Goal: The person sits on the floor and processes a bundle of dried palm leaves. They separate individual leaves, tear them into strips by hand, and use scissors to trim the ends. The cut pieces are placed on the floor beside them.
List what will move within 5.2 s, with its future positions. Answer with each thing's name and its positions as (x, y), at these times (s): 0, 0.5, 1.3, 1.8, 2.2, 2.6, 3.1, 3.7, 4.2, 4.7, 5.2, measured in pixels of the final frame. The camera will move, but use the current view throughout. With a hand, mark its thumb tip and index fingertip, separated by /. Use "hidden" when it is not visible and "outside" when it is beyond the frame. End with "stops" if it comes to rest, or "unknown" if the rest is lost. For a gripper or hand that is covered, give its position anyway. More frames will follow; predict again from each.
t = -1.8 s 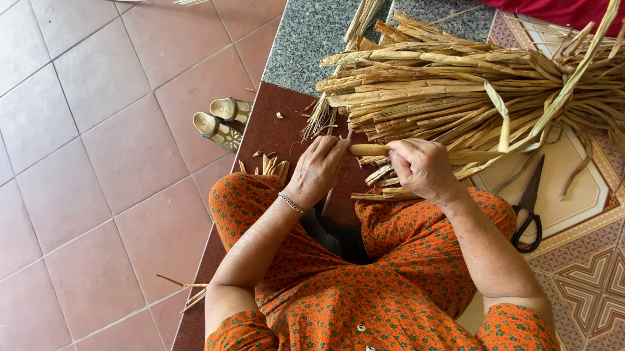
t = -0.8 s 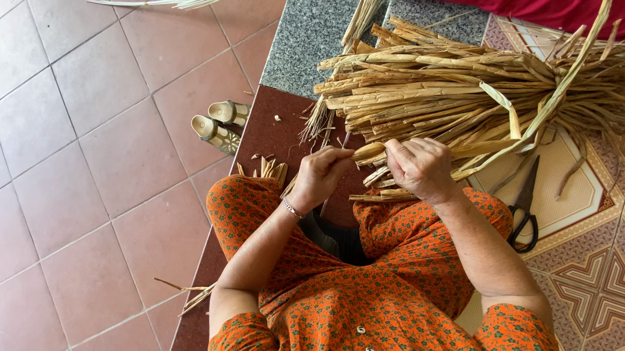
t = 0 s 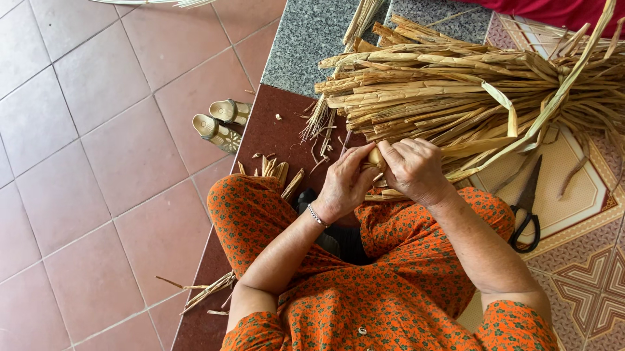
pale yellow dried leaf strip: (461, 149) (460, 154) (453, 123) (462, 108) (449, 106) (443, 122) (473, 138) (445, 156) (411, 175) (404, 169) (413, 176)
left hand: (377, 170)/(374, 143) (370, 157)/(370, 149) (363, 156)/(362, 144) (371, 174)/(371, 167) (372, 163)/(374, 155) (366, 165)/(370, 163) (345, 182)/(346, 177) (386, 165)/(388, 154) (359, 159)/(363, 147) (359, 168)/(358, 167) (377, 185)/(375, 175)
right hand: (382, 154)/(381, 140) (378, 156)/(378, 145) (392, 147)/(402, 144) (400, 138)/(397, 144) (381, 165)/(385, 148) (376, 174)/(383, 160) (454, 145)/(447, 141) (416, 175)/(416, 172) (406, 180)/(404, 168) (397, 171)/(396, 158) (400, 168)/(397, 161)

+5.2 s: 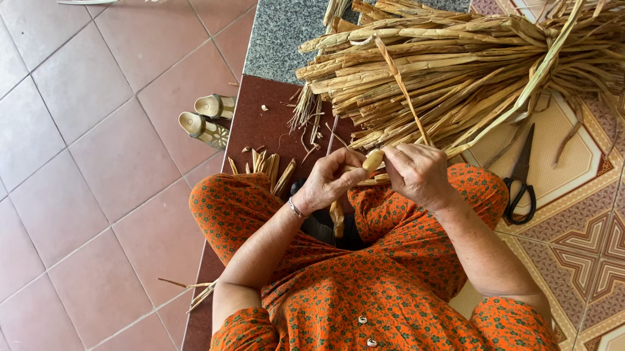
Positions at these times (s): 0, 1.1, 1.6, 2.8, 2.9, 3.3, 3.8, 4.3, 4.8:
pale yellow dried leaf strip: (400, 161) (455, 132) (470, 138) (467, 130) (483, 122) (485, 118) (488, 102) (510, 40) (546, 45)
tan dried leaf strip: hidden hidden hidden hidden hidden hidden hidden (429, 102) (445, 118)
left hand: (364, 175)/(362, 164) (355, 153)/(351, 144) (391, 172)/(394, 163) (391, 173)/(390, 159) (383, 147)/(381, 137) (366, 83)/(368, 76) (355, 165)/(354, 153) (406, 130)/(403, 149) (384, 179)/(381, 199)
right hand: (386, 154)/(383, 147) (458, 126)/(468, 122) (556, 134)/(546, 107) (444, 122)/(425, 121) (457, 118)/(436, 119) (452, 118)/(435, 124) (440, 98)/(427, 97) (471, 35)/(470, 40) (516, 36)/(522, 40)

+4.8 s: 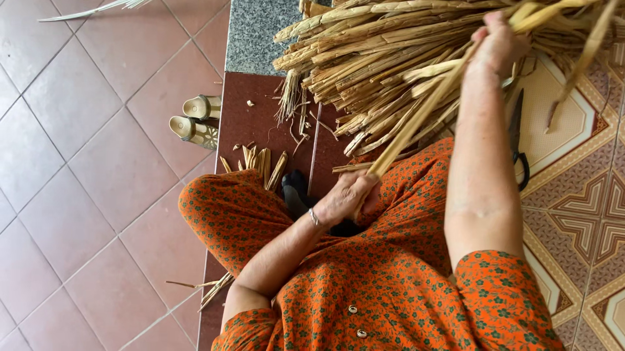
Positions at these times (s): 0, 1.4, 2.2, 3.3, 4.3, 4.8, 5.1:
pale yellow dried leaf strip: (527, 20) (468, 82) (459, 82) (455, 80) (453, 72) (510, 28) (459, 36)
tan dried leaf strip: (430, 105) (445, 65) (425, 80) (415, 88) (392, 75) (368, 85) (333, 98)
left hand: (371, 173)/(371, 194) (343, 60)/(344, 52) (367, 137)/(372, 144) (363, 161)/(367, 171) (361, 113)/(359, 113) (324, 141)/(319, 129) (299, 122)/(299, 112)
right hand: (495, 14)/(502, 17) (422, 91)/(411, 103) (396, 95)/(392, 96) (402, 100)/(396, 102) (409, 79)/(396, 78) (414, 55)/(421, 54) (391, 72)/(387, 61)

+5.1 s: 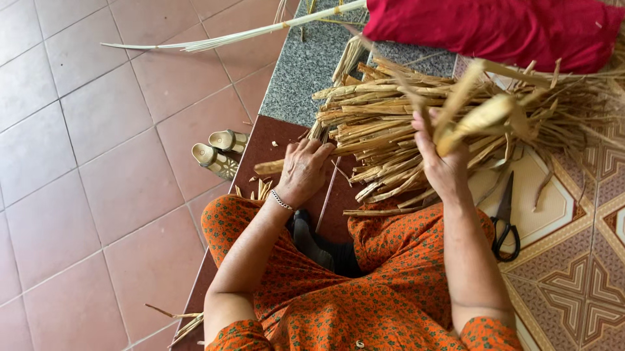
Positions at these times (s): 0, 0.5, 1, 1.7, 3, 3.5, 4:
pale yellow dried leaf strip: (478, 119) (424, 121) (432, 128) (406, 131) (441, 139) (431, 148) (469, 104)
tan dried leaf strip: (366, 144) (363, 153) (364, 163) (359, 170) (376, 174) (378, 179) (397, 153)
left hand: (330, 158)/(333, 150) (330, 152)/(338, 136) (335, 164)/(335, 164) (335, 168)/(346, 154) (367, 185)/(364, 172) (374, 182)/(370, 171) (350, 170)/(348, 160)
right hand: (420, 134)/(418, 125) (392, 165)/(389, 163) (388, 167)/(386, 164) (379, 180)/(372, 176) (387, 166)/(385, 164) (385, 169)/(383, 175) (425, 145)/(424, 144)

